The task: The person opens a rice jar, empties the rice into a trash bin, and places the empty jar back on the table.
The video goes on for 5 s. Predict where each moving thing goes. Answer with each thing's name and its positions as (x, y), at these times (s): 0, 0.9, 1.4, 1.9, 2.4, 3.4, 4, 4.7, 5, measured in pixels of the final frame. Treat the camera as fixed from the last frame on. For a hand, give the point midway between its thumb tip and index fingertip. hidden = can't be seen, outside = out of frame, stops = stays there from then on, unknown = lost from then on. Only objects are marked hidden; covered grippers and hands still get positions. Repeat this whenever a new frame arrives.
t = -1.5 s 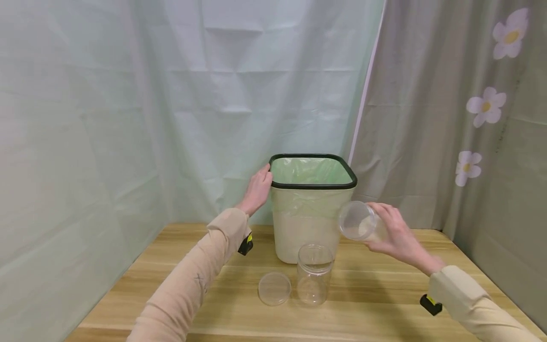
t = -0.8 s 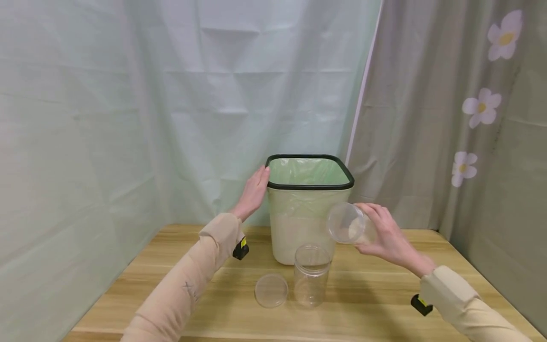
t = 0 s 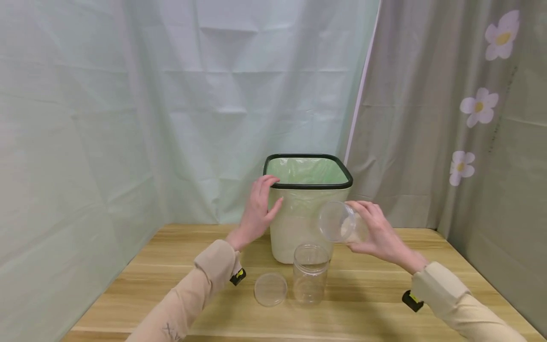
clear plastic jar with rice: (346, 224) (334, 222) (329, 224) (328, 224) (327, 222) stops
round clear plastic lid: (335, 221) (325, 220) (320, 220) (319, 220) (317, 215) (319, 207) stops
left hand: (270, 188) (301, 223) (307, 225) (307, 224) (306, 218) (306, 215) stops
right hand: (339, 225) (327, 224) (321, 226) (321, 228) (320, 222) stops

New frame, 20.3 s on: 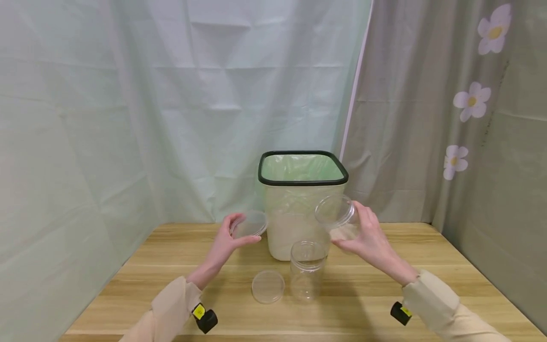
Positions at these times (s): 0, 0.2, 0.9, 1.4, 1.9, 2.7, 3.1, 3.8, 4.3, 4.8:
clear plastic jar with rice: (340, 220) (342, 220) (353, 221) (362, 220) (367, 217) (374, 214) (375, 212) (377, 208) stops
round clear plastic lid: (250, 224) (245, 229) (234, 255) (232, 267) (231, 274) (232, 282) (232, 284) stops
left hand: (240, 226) (235, 231) (225, 255) (222, 267) (221, 273) (222, 280) (220, 286) (220, 293) (223, 276) (225, 254)
right hand: (333, 223) (335, 223) (347, 224) (357, 223) (363, 220) (369, 216) (370, 212) (372, 208) stops

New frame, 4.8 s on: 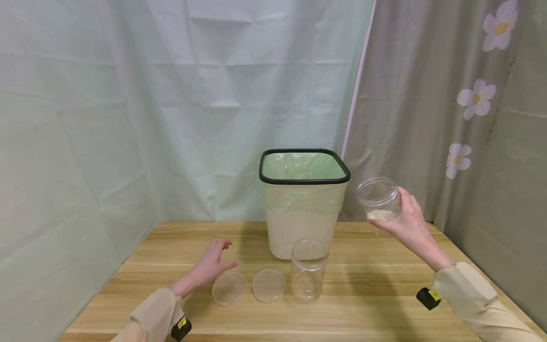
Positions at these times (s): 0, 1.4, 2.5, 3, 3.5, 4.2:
clear plastic jar with rice: (380, 204) (381, 196) (381, 188) (378, 180) (372, 172) (368, 165)
left hand: (225, 253) (234, 212) (240, 181) (245, 168) (249, 161) (255, 160)
right hand: (375, 204) (376, 197) (376, 188) (373, 179) (369, 169) (363, 160)

